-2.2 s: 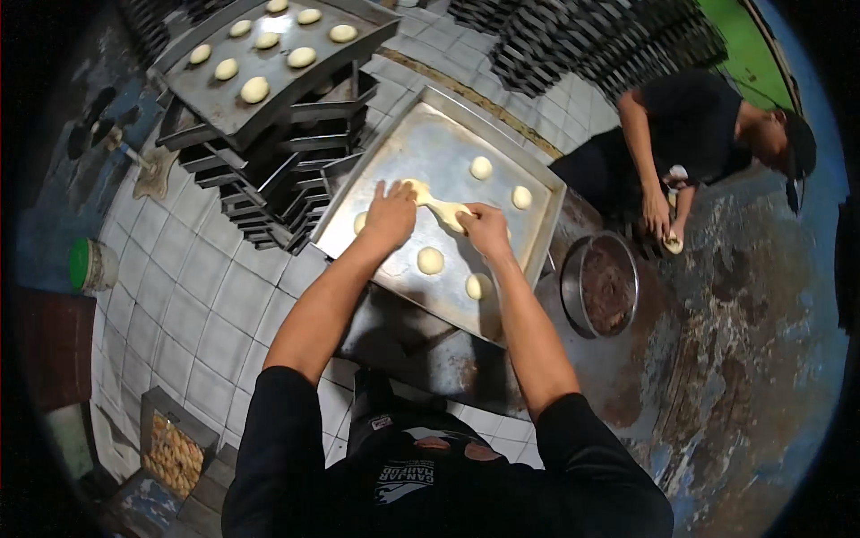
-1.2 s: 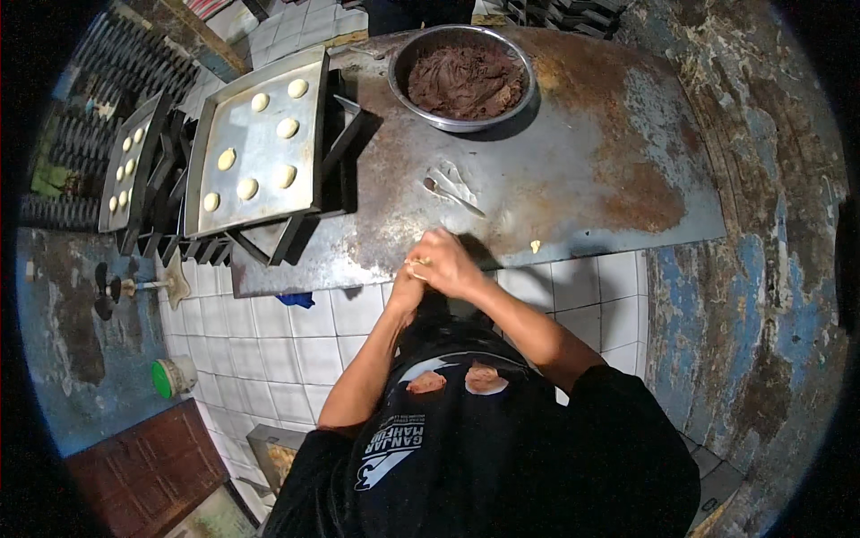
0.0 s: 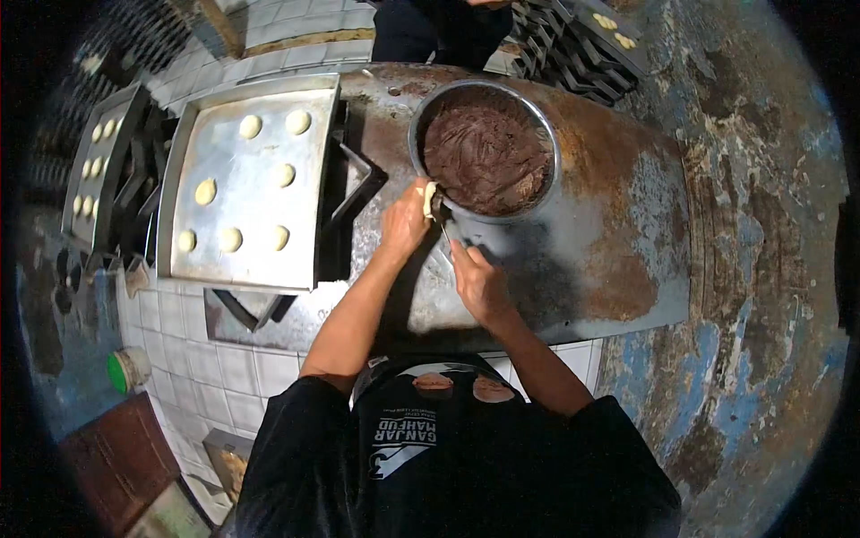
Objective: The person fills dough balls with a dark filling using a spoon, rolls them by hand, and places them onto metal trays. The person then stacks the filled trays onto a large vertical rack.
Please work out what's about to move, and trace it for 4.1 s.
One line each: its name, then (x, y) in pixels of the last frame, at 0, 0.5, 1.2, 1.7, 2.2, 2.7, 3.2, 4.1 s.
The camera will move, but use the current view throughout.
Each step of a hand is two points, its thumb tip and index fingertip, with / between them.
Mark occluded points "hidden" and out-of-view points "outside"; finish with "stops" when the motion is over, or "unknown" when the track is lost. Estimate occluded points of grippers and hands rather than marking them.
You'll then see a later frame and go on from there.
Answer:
metal spoon: (443, 229) (451, 282) stops
pale dough ball: (431, 200) (446, 317) (463, 375) (405, 411) (344, 384) (229, 234) (227, 213) (225, 181)
pale dough ball: (206, 191) (206, 191) (206, 191) (206, 191) (206, 191) (206, 191) (206, 191) (345, 323)
left hand: (427, 203)/(423, 184) (466, 316)/(454, 293) (484, 367)/(474, 336) (424, 398)/(412, 372) (321, 379)/(343, 333) (200, 304)/(206, 277) (186, 347)/(191, 335) (326, 316)/(343, 323)
right hand: (457, 261)/(458, 244) (468, 336)/(457, 318) (484, 355)/(484, 342) (418, 399)/(400, 367) (344, 386)/(339, 360) (237, 224)/(241, 217) (244, 170)/(246, 145) (345, 341)/(348, 321)

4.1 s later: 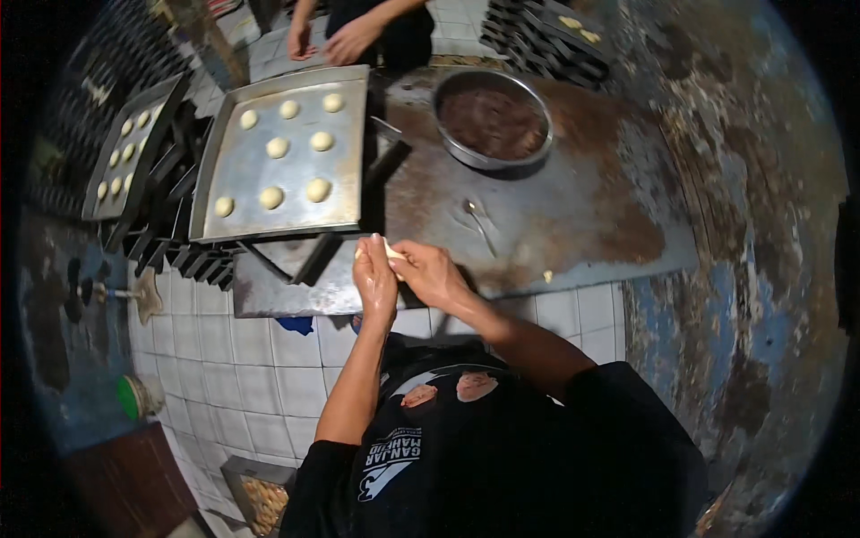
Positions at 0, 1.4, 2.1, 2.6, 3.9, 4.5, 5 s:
metal spoon: (480, 226) (491, 145) (473, 205) (465, 226) stops
pale dough ball: (388, 253) (438, 154) (437, 200) (469, 246) hidden (227, 167) (227, 167)
left hand: (374, 235)/(389, 245) (457, 150)/(447, 135) (451, 209)/(442, 184) (508, 246)/(502, 241) (205, 276)/(196, 265) (200, 290)/(187, 272) (230, 234)/(208, 220)
right hand: (392, 261)/(393, 246) (494, 145)/(496, 155) (479, 210)/(481, 197) (513, 249)/(510, 227) (241, 168)/(242, 151) (238, 109)/(254, 109) (272, 94)/(291, 84)

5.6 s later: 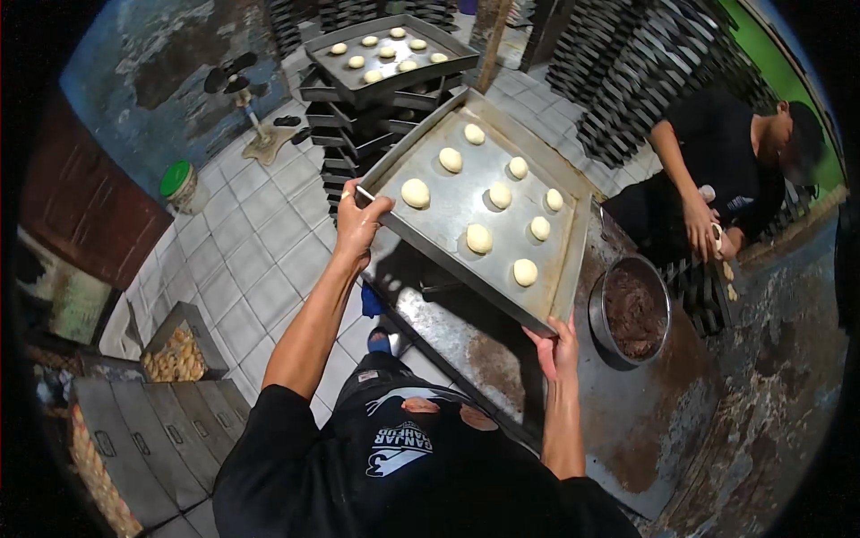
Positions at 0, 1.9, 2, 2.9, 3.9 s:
shiny silver baking tray: (484, 204) (372, 44) stops
pale dough ball: hidden hidden hidden (460, 277) (520, 369)
left hand: (390, 197)/(373, 183) (325, 112)/(325, 114) (358, 93)/(356, 106) (454, 259)/(460, 266) (523, 392)/(534, 362)
right hand: (551, 316)/(560, 290) (342, 117)/(350, 112) (384, 273)/(387, 269) (462, 275)/(469, 277) (542, 372)/(547, 369)

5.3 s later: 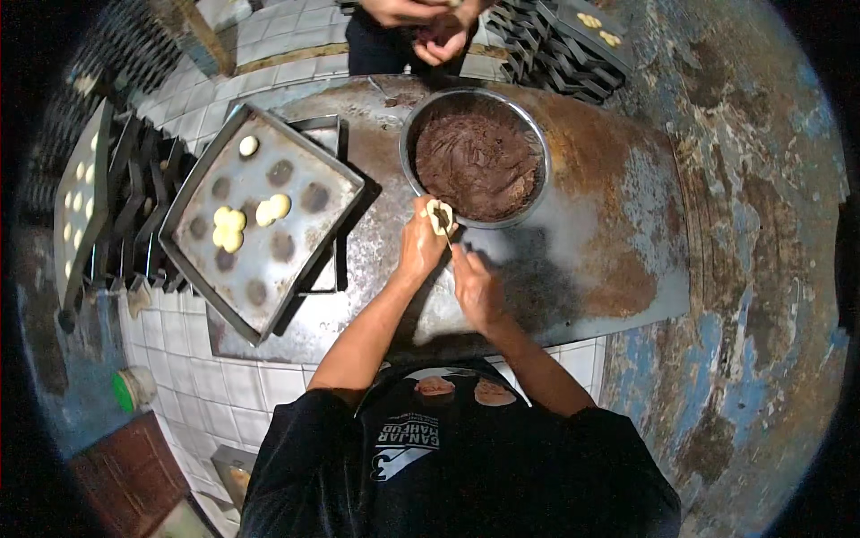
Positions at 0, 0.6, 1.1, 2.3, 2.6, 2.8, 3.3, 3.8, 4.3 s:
metal spoon: (446, 234) (466, 280) (466, 280) (466, 280) (466, 280) (466, 280) (466, 280) (466, 280) (470, 258)
pale dough ball: (439, 217) (438, 328) (447, 365) (272, 302) (247, 290) stops
pale dough ball: (279, 204) (279, 204) (279, 204) (279, 204) (278, 208) (295, 211) (436, 336) (431, 363) (397, 272)
left hand: (446, 224)/(431, 207) (461, 331)/(447, 313) (476, 361)/(466, 333) (245, 385)/(241, 376) (243, 366)/(239, 355) (269, 326)/(269, 313) (412, 321)/(430, 333) (444, 367)/(438, 345) (421, 280)/(407, 257)
right hand: (454, 266)/(456, 252) (471, 339)/(456, 320) (470, 355)/(462, 339) (260, 300)/(240, 287) (256, 213)/(257, 196) (297, 216)/(302, 210) (436, 342)/(434, 330) (457, 323)/(452, 315) (479, 273)/(477, 264)

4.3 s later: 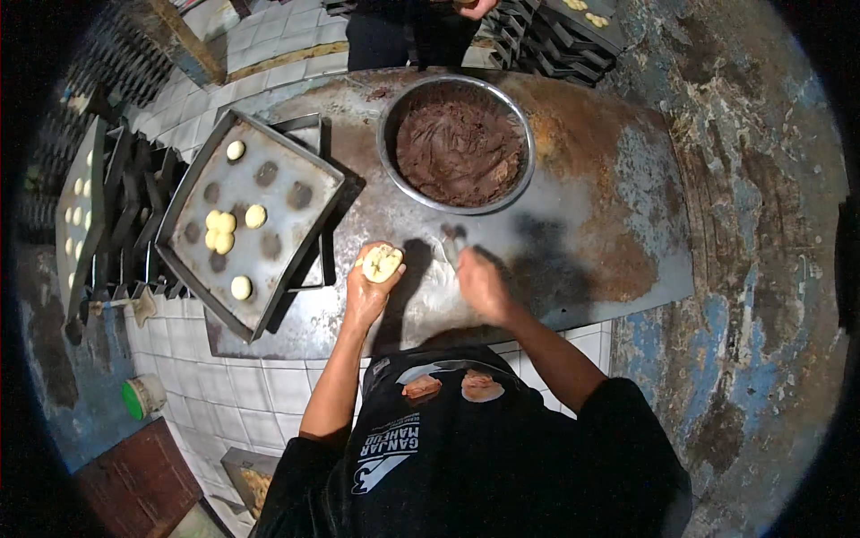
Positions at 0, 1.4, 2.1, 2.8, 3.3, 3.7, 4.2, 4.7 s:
metal spoon: (460, 246) (434, 300) (431, 293) (428, 287) stops
pale dough ball: (382, 262) (423, 326) (414, 389) (285, 330) (260, 242) (266, 248) (263, 238) (263, 238)
pale dough ball: (226, 223) (226, 223) (226, 223) (226, 223) (226, 223) (226, 223) (245, 227) (416, 329)
left hand: (406, 269)/(392, 246) (451, 321)/(430, 304) (436, 373)/(426, 348) (267, 334)/(287, 295) (243, 292)/(246, 278) (231, 320)/(221, 304) (240, 246)/(238, 239) (401, 308)/(420, 322)
right hand: (468, 261)/(467, 252) (465, 318)/(456, 297) (434, 367)/(426, 347) (292, 337)/(288, 304) (266, 246)/(264, 236) (275, 251)/(259, 243) (253, 227)/(258, 218) (422, 328)/(417, 319)

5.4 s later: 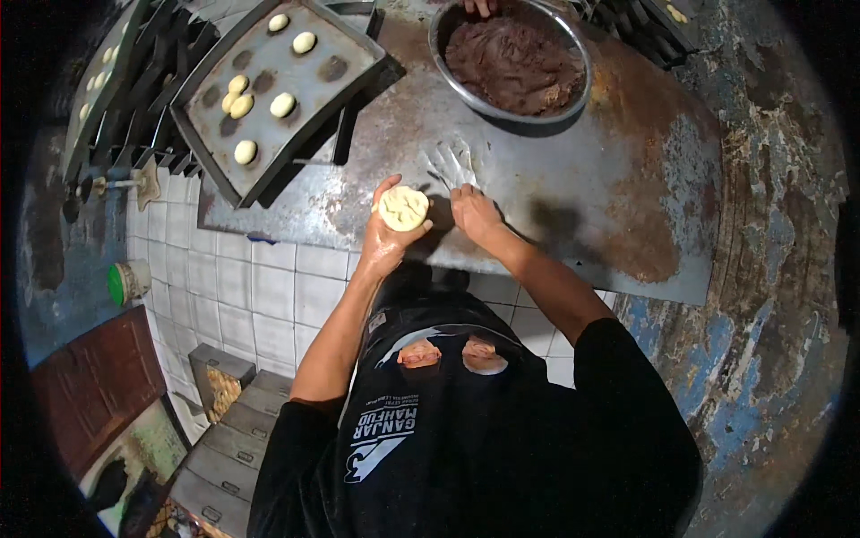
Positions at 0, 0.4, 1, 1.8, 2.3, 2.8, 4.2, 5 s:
metal spoon: (458, 182) (521, 84) (438, 157) (440, 200) (440, 200) (440, 200) (440, 200) (490, 134)
pale dough ball: (402, 207) (417, 114) (411, 129) (389, 271) (271, 249) (255, 75) stops
pale dough ball: (238, 85) (238, 85) (238, 85) (238, 85) (238, 85) (238, 85) (416, 257) (392, 190)
left hand: (431, 224)/(408, 182) (439, 128)/(430, 108) (410, 130)/(402, 117) (408, 255)/(389, 232) (248, 232)/(276, 203) (208, 185)/(203, 175) (383, 245)/(407, 246) (418, 198)/(405, 173)
right hand: (457, 205)/(460, 200) (527, 95)/(533, 96) (459, 183)/(459, 170) (411, 246)/(404, 230) (281, 250)/(275, 217) (261, 82)/(271, 65) (413, 264)/(408, 253) (488, 147)/(490, 156)

